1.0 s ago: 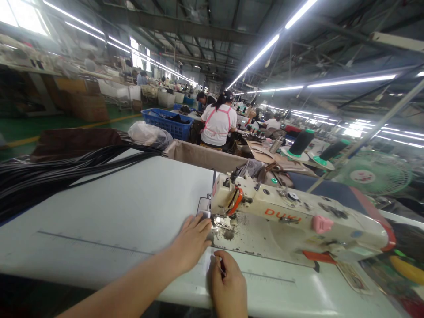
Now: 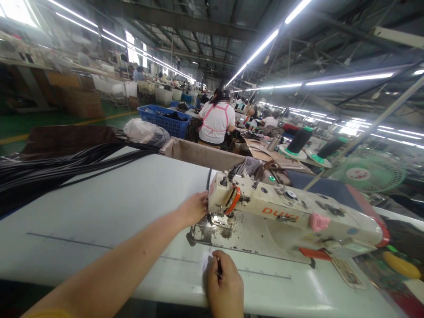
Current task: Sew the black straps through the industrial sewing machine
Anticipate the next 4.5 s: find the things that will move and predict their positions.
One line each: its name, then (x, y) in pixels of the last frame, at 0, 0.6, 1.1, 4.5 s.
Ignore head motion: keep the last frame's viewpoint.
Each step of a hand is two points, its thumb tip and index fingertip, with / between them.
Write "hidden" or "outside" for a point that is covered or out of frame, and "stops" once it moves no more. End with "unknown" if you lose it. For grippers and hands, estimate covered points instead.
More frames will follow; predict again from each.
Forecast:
black strap: (209, 179) (184, 186) (179, 188) (197, 253)
left hand: (209, 209)/(215, 203) (200, 217)/(202, 217) (198, 223)/(201, 223) (199, 243)/(201, 238)
right hand: (217, 260)/(212, 257) (218, 261)/(212, 258) (218, 262)/(211, 259) outside

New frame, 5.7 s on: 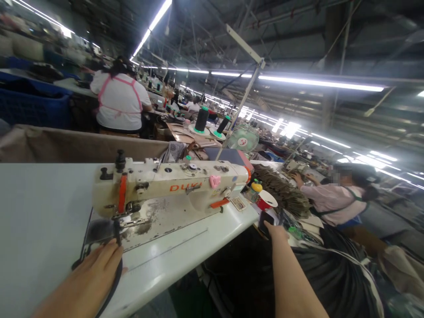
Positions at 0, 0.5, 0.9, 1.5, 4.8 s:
black strap: (119, 269) (124, 267) (121, 265) (116, 239) hidden
black strap: hidden hidden hidden (263, 251) (119, 258)
left hand: (114, 264)/(123, 252) (110, 263)/(127, 245) (109, 265)/(126, 245) (96, 272)/(117, 252) unknown

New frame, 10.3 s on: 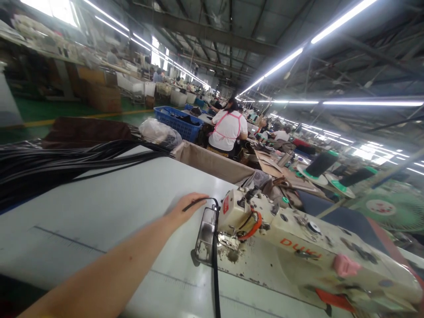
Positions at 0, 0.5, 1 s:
black strap: (215, 261) (200, 266) (180, 269)
left hand: (206, 200)/(208, 198) (193, 189)/(189, 198) (180, 239)/(178, 245)

